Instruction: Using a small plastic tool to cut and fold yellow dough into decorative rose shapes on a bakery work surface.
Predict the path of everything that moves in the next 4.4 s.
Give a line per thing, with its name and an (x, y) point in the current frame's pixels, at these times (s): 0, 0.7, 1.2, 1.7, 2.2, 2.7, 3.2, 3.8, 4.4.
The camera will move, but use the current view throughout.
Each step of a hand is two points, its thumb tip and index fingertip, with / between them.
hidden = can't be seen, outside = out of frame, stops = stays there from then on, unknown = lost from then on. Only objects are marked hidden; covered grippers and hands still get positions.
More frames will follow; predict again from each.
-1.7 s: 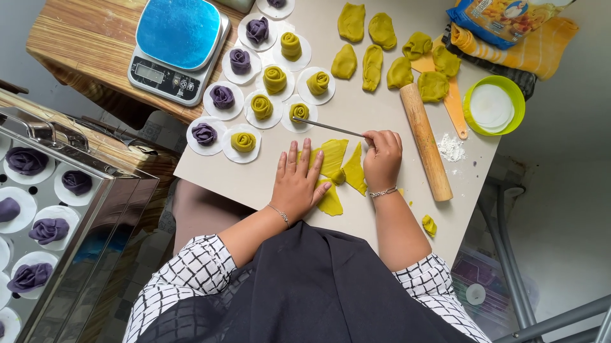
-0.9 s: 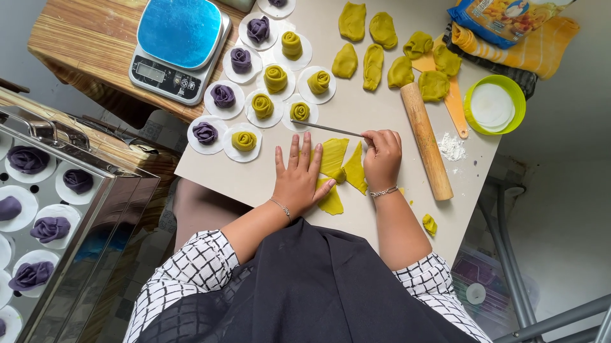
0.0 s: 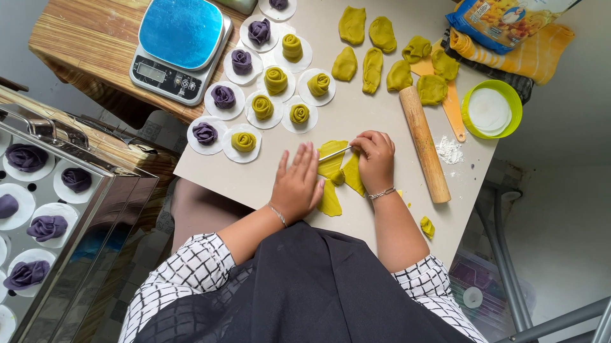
thin metal rod: (325, 158) (316, 156) (315, 150) (316, 154) (318, 156) (357, 127) (361, 152) (326, 154) (316, 143)
left hand: (323, 181)/(319, 152) (339, 195)/(318, 161) (340, 186)/(312, 148) (343, 195)/(315, 157) (339, 194)/(315, 161) (322, 189)/(302, 159) (314, 184)/(299, 155) (327, 200)/(312, 165) (328, 174)/(303, 138)
right hand: (358, 143)/(352, 146) (356, 149)/(344, 139) (357, 149)/(339, 132) (358, 151)/(342, 138) (360, 143)/(350, 135) (389, 138)/(385, 141) (396, 160)/(392, 164) (360, 144)/(356, 141) (357, 139)/(347, 126)

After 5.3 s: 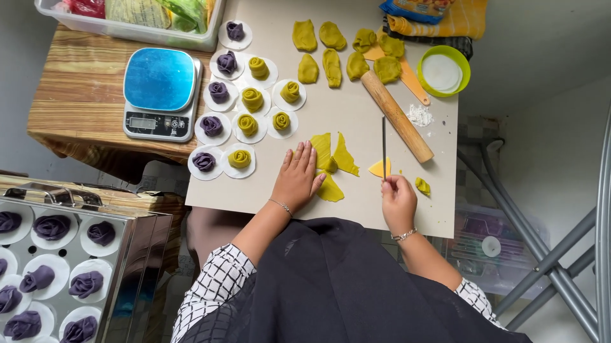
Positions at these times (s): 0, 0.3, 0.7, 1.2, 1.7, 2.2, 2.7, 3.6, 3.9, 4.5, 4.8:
thin metal rod: (384, 152) (391, 137) (344, 170) (344, 167) (346, 165) (347, 164) (347, 164) (350, 164) stops
left hand: (325, 175)/(315, 150) (324, 175)/(314, 151) (321, 173)/(314, 149) (328, 167)/(329, 151) (336, 166)/(335, 146) (334, 164)/(336, 143) (332, 169)/(333, 149) (332, 162)/(338, 143) (333, 167)/(338, 143) (333, 162)/(338, 141) (336, 158)/(340, 139)
right hand: (387, 184)/(387, 182) (396, 172)/(396, 170) (370, 195)/(366, 192) (373, 197)/(362, 185) (372, 193)/(362, 181) (374, 193)/(363, 182) (372, 192)/(362, 181) (374, 194)/(365, 179) (374, 191)/(365, 179) (376, 193)/(368, 178) (375, 193)/(369, 176)

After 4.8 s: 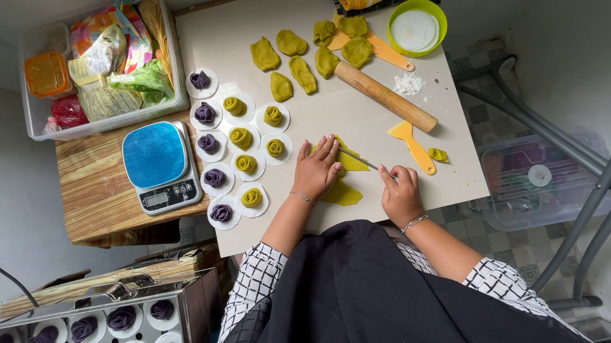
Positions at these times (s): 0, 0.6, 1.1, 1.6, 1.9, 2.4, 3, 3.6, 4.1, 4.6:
thin metal rod: (359, 159) (362, 156) (361, 155) (365, 153) (366, 152) (367, 158) (363, 155) (377, 152) (371, 151) (371, 151)
left hand: (341, 164)/(338, 141) (344, 166)/(338, 141) (339, 167)/(338, 143) (343, 159)/(340, 137) (345, 153)/(344, 134) (331, 142)/(345, 131) (323, 196)/(312, 172) (318, 197)/(302, 175) (307, 195)/(293, 177) (296, 195)/(293, 181)
right hand: (392, 181)/(380, 167) (393, 181)/(379, 164) (392, 181)/(378, 166) (393, 182)/(381, 162) (393, 182)/(382, 161) (389, 177)/(386, 165) (395, 175)/(394, 173) (397, 173)/(398, 176) (421, 165)/(425, 161) (423, 169)/(429, 161)

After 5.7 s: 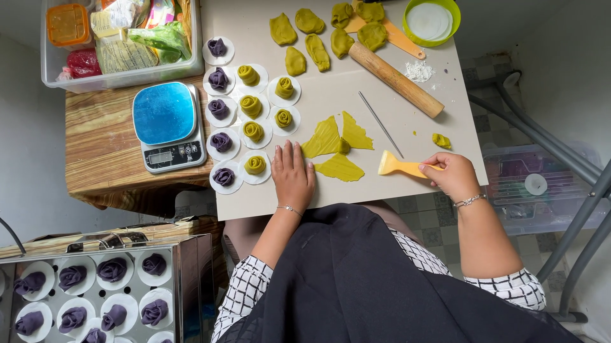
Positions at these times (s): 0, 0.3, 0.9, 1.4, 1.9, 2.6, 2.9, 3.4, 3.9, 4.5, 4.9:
small yellow plastic scraper: (405, 167) (399, 158) (383, 140) (368, 121) (362, 118) (399, 111) (399, 117) stops
left hand: (309, 165)/(298, 144) (307, 164)/(297, 144) (307, 163)/(298, 145) (307, 163)/(299, 144) (333, 126)/(327, 114) (352, 128)/(352, 116) (350, 126)/(351, 114) (347, 128)/(348, 115) (343, 123)/(344, 112) (343, 126)/(341, 115) (340, 126)/(338, 115)
right hand: (423, 169)/(422, 163) (419, 162)/(417, 157) (402, 141)/(400, 137) (378, 116)/(375, 112) (375, 112)/(375, 108) (416, 118)/(418, 112) (363, 137)/(365, 123) (360, 139)/(361, 137) (357, 137)/(356, 134) (357, 140)/(357, 132) (353, 146)/(350, 138)

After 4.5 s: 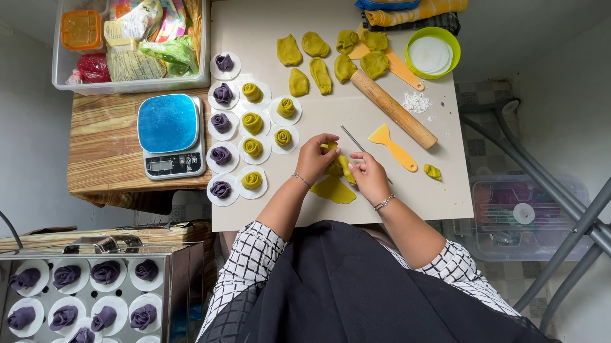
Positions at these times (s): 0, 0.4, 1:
left hand: (339, 151)/(338, 140) (336, 150)/(335, 139) (325, 167)/(333, 161)
right hand: (351, 165)/(352, 157) (347, 169)/(346, 161) (339, 179)/(346, 169)

